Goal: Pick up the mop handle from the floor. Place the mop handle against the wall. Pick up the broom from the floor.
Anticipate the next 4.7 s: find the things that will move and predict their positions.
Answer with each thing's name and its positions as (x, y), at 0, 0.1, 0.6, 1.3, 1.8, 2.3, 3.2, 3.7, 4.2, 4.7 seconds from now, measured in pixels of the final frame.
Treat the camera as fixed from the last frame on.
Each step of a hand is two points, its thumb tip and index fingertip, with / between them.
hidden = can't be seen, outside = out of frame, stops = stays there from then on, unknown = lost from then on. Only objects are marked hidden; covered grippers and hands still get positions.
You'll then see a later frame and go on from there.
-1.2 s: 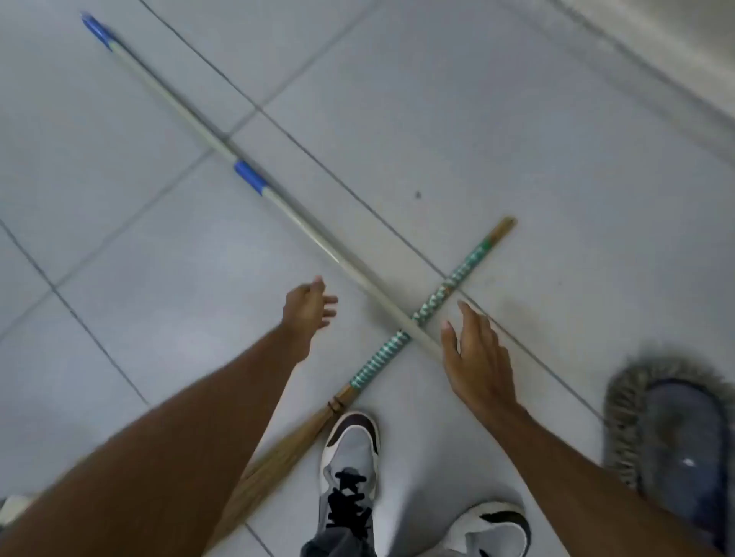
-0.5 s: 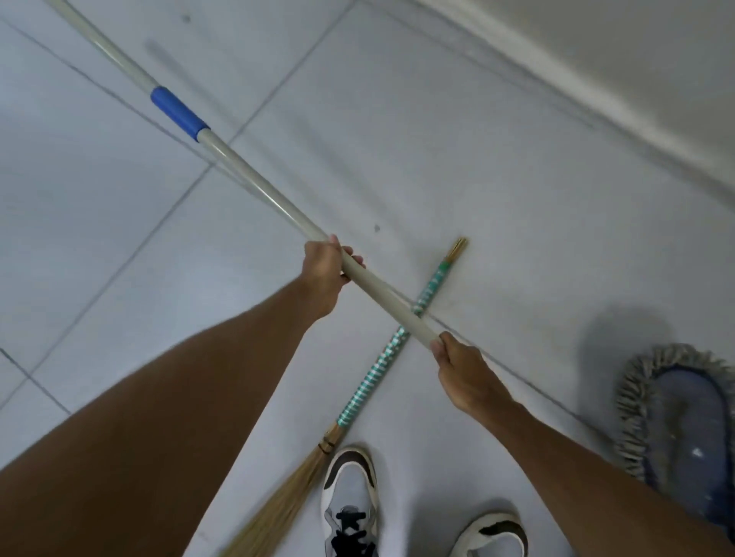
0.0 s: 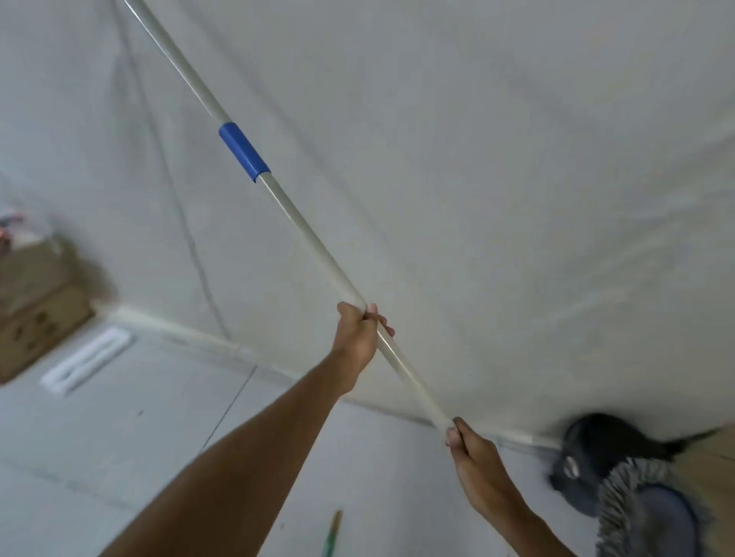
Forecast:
dust mop with white pole and blue head: (379, 334) (449, 285) hidden outside outside outside outside outside stops
left hand: (369, 307)/(370, 315) (459, 242)/(457, 249) unknown
right hand: (454, 432)/(454, 454) (536, 402)/(534, 427) outside outside outside outside outside outside outside unknown

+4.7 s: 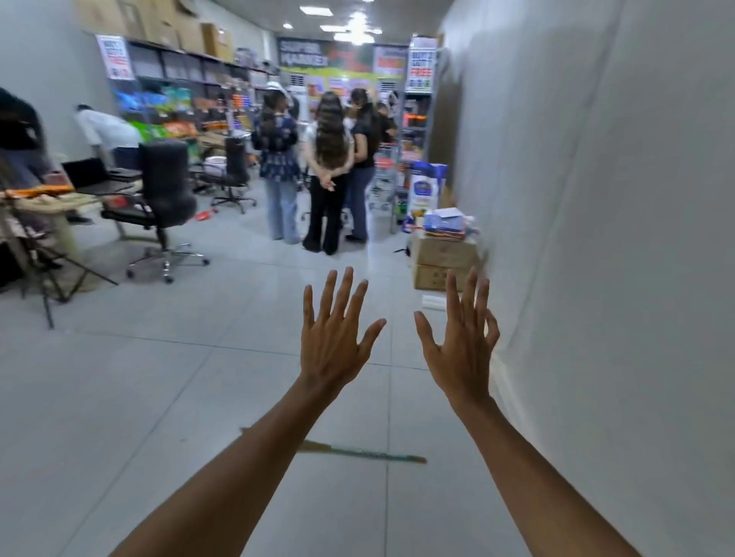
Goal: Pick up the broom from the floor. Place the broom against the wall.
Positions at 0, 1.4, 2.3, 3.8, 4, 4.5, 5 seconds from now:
straw broom with green striped handle: (333, 449) (333, 468) (478, 318) outside outside outside outside
left hand: (376, 317)/(357, 278) (330, 453)/(333, 444) (466, 296)/(475, 301) outside outside outside outside
right hand: (415, 311)/(449, 274) (366, 456)/(367, 445) (452, 340)/(461, 342) outside outside outside outside

